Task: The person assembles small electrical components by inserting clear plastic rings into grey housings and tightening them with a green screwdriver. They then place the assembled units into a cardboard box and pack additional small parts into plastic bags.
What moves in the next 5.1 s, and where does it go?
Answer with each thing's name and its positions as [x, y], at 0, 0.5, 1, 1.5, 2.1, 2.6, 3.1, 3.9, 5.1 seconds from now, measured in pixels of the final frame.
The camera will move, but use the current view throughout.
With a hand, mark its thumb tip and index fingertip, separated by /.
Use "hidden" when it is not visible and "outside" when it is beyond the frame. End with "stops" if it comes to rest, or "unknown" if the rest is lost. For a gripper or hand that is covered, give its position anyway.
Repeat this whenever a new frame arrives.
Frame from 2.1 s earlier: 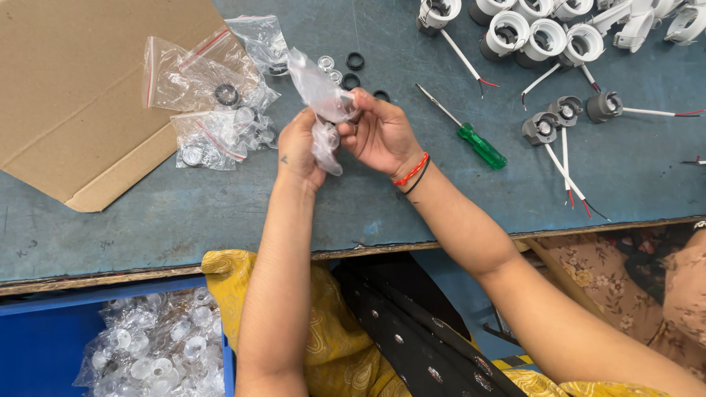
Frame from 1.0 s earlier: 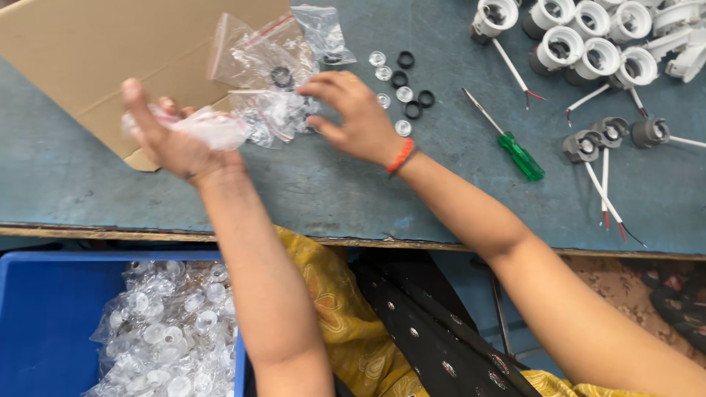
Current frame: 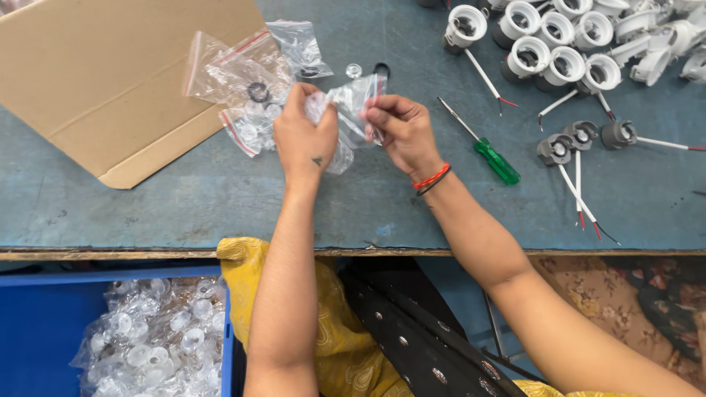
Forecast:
bunch of empty clear plastic bags: [328, 135] [342, 145] [334, 132] [340, 149] [360, 141] [355, 151] [330, 149] [303, 127] [279, 149]
small clear zip bag: [359, 105] [364, 122] [358, 117] [358, 132] [371, 127] [365, 123] [383, 109] [340, 90] hidden
small clear zip bag: [249, 130] [249, 130] [249, 130] [249, 130] [249, 130] [249, 130] [249, 130] hidden [322, 116]
left hand: [332, 104]/[317, 95] [345, 117]/[335, 109] [341, 102]/[325, 94] [345, 112]/[335, 107] [366, 132]/[365, 120] [360, 127]/[347, 111] [349, 106]/[332, 101] [306, 89]/[297, 92] [296, 105]/[281, 93]
right hand: [377, 109]/[372, 107] [363, 122]/[368, 106] [367, 125]/[371, 101] [351, 145]/[356, 123] [373, 127]/[373, 129] [371, 124]/[384, 122] [411, 99]/[416, 97] [403, 91]/[378, 90] [345, 121]/[337, 113]

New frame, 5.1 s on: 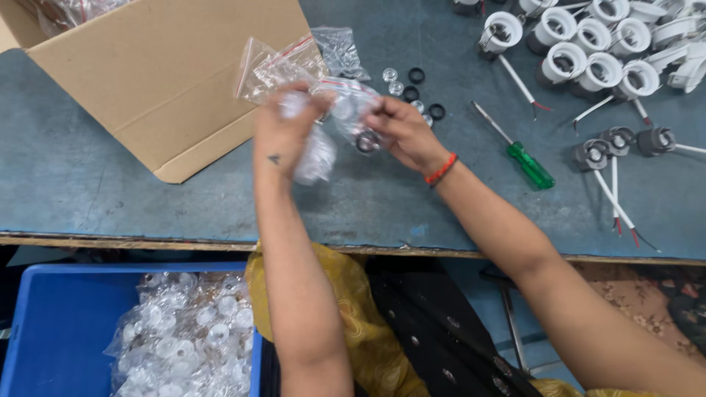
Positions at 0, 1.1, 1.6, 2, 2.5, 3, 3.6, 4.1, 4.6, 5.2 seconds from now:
bunch of empty clear plastic bags: [309, 143] [376, 162] [379, 159] [371, 131] [380, 154] [389, 147] [370, 130] [219, 127] [221, 132] [365, 171]
small clear zip bag: [353, 110] [401, 137] [396, 131] [395, 136] [419, 140] [425, 94] [383, 85] hidden hidden hidden
small clear zip bag: [268, 73] [268, 73] [268, 73] [268, 73] [268, 73] [268, 73] [268, 73] [268, 73] [271, 95] [394, 149]
left hand: [327, 100]/[312, 90] [388, 119]/[382, 120] [391, 110]/[382, 116] [380, 122]/[383, 98] [382, 122]/[386, 116] [414, 115]/[377, 94] [367, 89]/[357, 95] [187, 115]/[170, 121] [198, 107]/[182, 111] [393, 127]/[390, 119]
right hand: [372, 118]/[364, 110] [394, 124]/[401, 139] [387, 142]/[391, 133] [392, 151]/[407, 144] [447, 109]/[432, 118] [418, 103]/[412, 108] [421, 95]/[406, 106] [370, 100]/[368, 98] [268, 89]/[273, 74] [392, 169]/[389, 162]

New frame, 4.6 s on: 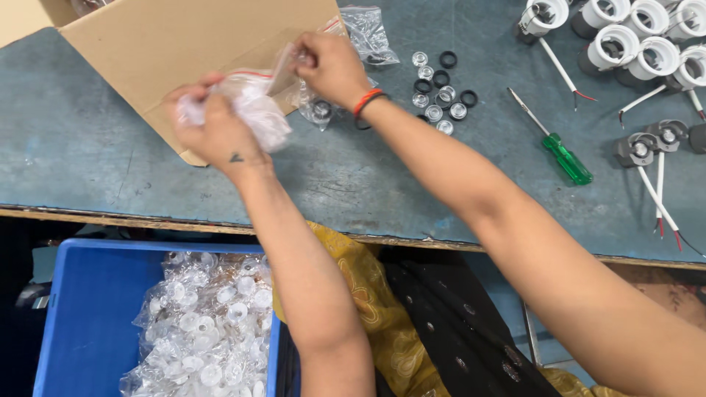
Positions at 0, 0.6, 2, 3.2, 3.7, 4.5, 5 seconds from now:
bunch of empty clear plastic bags: [243, 114] [392, 160] [420, 152] [384, 114] [245, 114] [372, 154] [396, 159]
small clear zip bag: [296, 75] [438, 138] [485, 128] [441, 35] hidden hidden hidden
small clear zip bag: [350, 54] [350, 54] [350, 54] [350, 54] [350, 54] [411, 116] [434, 119]
left hand: [220, 86]/[203, 90] [426, 113]/[422, 105] [425, 136]/[432, 128] [362, 58]/[374, 59] [227, 107]/[206, 91] [414, 103]/[398, 84] [421, 101]/[415, 105]
right hand: [291, 67]/[298, 51] [421, 159]/[417, 151] [439, 148]/[452, 141] [466, 88]/[455, 85] [368, 71]/[356, 58] [407, 103]/[398, 102] [428, 126]/[425, 129]

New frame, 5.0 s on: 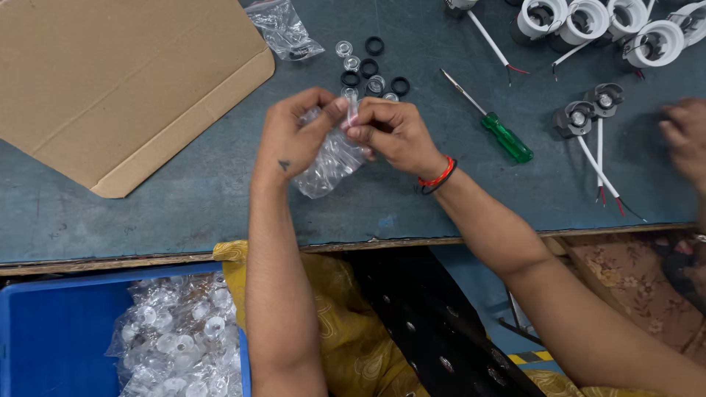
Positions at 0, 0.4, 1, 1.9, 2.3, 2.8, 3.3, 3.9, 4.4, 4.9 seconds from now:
bunch of empty clear plastic bags: [325, 165] [333, 159] [335, 156] [331, 169] [358, 149] [354, 138] [222, 121] [292, 164] [307, 179] [330, 187]
small clear zip bag: [351, 121] [353, 121] [350, 118] [368, 143] [384, 76] [377, 94] [228, 65] hidden hidden hidden
small clear zip bag: [285, 30] [285, 30] [285, 30] [285, 30] [285, 30] [285, 30] [301, 32] [332, 128] [349, 144] [359, 153]
left hand: [340, 102]/[337, 106] [347, 96]/[343, 104] [343, 93]/[340, 99] [327, 127]/[331, 124] [343, 98]/[365, 100] [329, 81]/[364, 84] [182, 89]/[156, 90] [324, 111]/[306, 85] [340, 122]/[327, 126] [348, 130]/[351, 133]
right hand: [355, 127]/[353, 130] [350, 123]/[361, 110] [352, 123]/[357, 116] [416, 114]/[397, 121] [384, 90]/[374, 91] [383, 83]/[370, 84] [296, 11]/[303, 5] [336, 137]/[338, 115] [363, 139]/[349, 130] [358, 137]/[365, 147]

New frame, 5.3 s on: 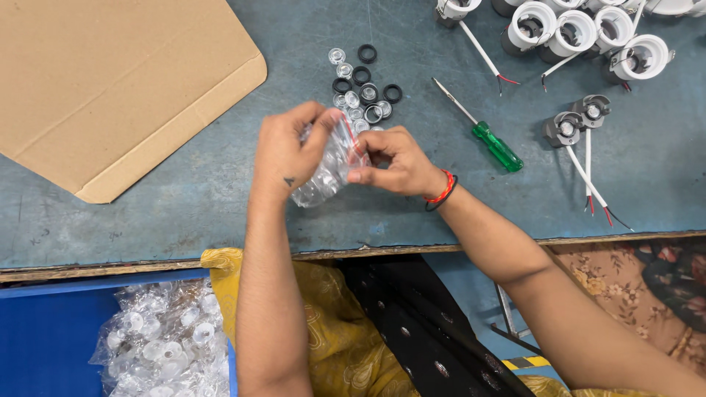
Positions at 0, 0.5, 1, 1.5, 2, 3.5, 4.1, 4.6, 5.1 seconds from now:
bunch of empty clear plastic bags: [318, 176] [330, 194] [360, 160] [363, 161] [334, 141] [187, 97] [205, 123] [194, 138] [271, 173]
brown cardboard box: [108, 82] [108, 82] [108, 82] [108, 82] [108, 82] [108, 82] [108, 82] [68, 81] [84, 114]
small clear zip bag: [344, 152] [358, 168] [390, 74] [398, 73] [344, 74] hidden hidden hidden hidden
left hand: [338, 111]/[329, 123] [335, 163]/[342, 158] [351, 109]/[372, 106] [384, 118]/[338, 83] [324, 82]/[316, 90] [118, 91]/[137, 87] [165, 111]/[142, 107] [95, 107]/[147, 81] [200, 133]/[226, 112]
right hand: [351, 169]/[356, 158] [370, 161]/[386, 154] [396, 88]/[384, 88] [397, 86]/[392, 85] [385, 79]/[379, 93] outside outside [174, 63]/[116, 5] [235, 133]/[207, 123]

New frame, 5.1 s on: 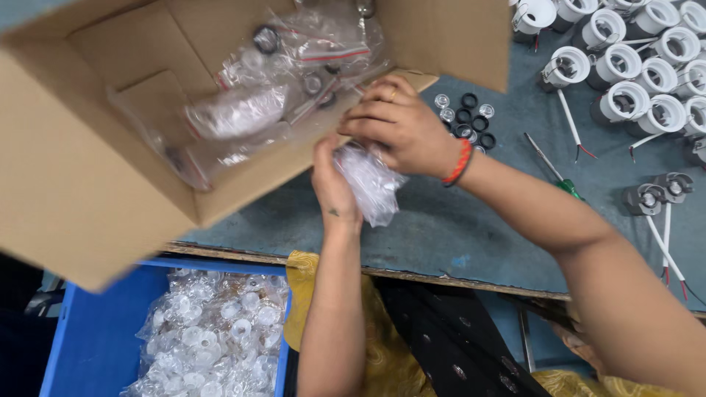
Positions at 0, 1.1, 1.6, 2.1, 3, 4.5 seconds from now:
bunch of empty clear plastic bags: [370, 182] [377, 148] [355, 167] [202, 67] [269, 83] [182, 52]
brown cardboard box: [226, 105] [218, 111] [224, 76] [301, 151] [305, 151] [221, 103]
bunch of zip bags with rings and lenses: [320, 55] [330, 26] [329, 73] [324, 122] [337, 89] [354, 177]
left hand: [323, 137]/[341, 124] [331, 104]/[352, 102] [315, 90]/[347, 99] [157, 1]/outside [251, 117]/[248, 88] [334, 173]/[306, 140]
right hand: [360, 141]/[344, 129] [355, 9]/[368, 9] [348, 109]/[314, 72] [360, 151]/[318, 129] [338, 133]/[330, 104] [394, 173]/[383, 151]

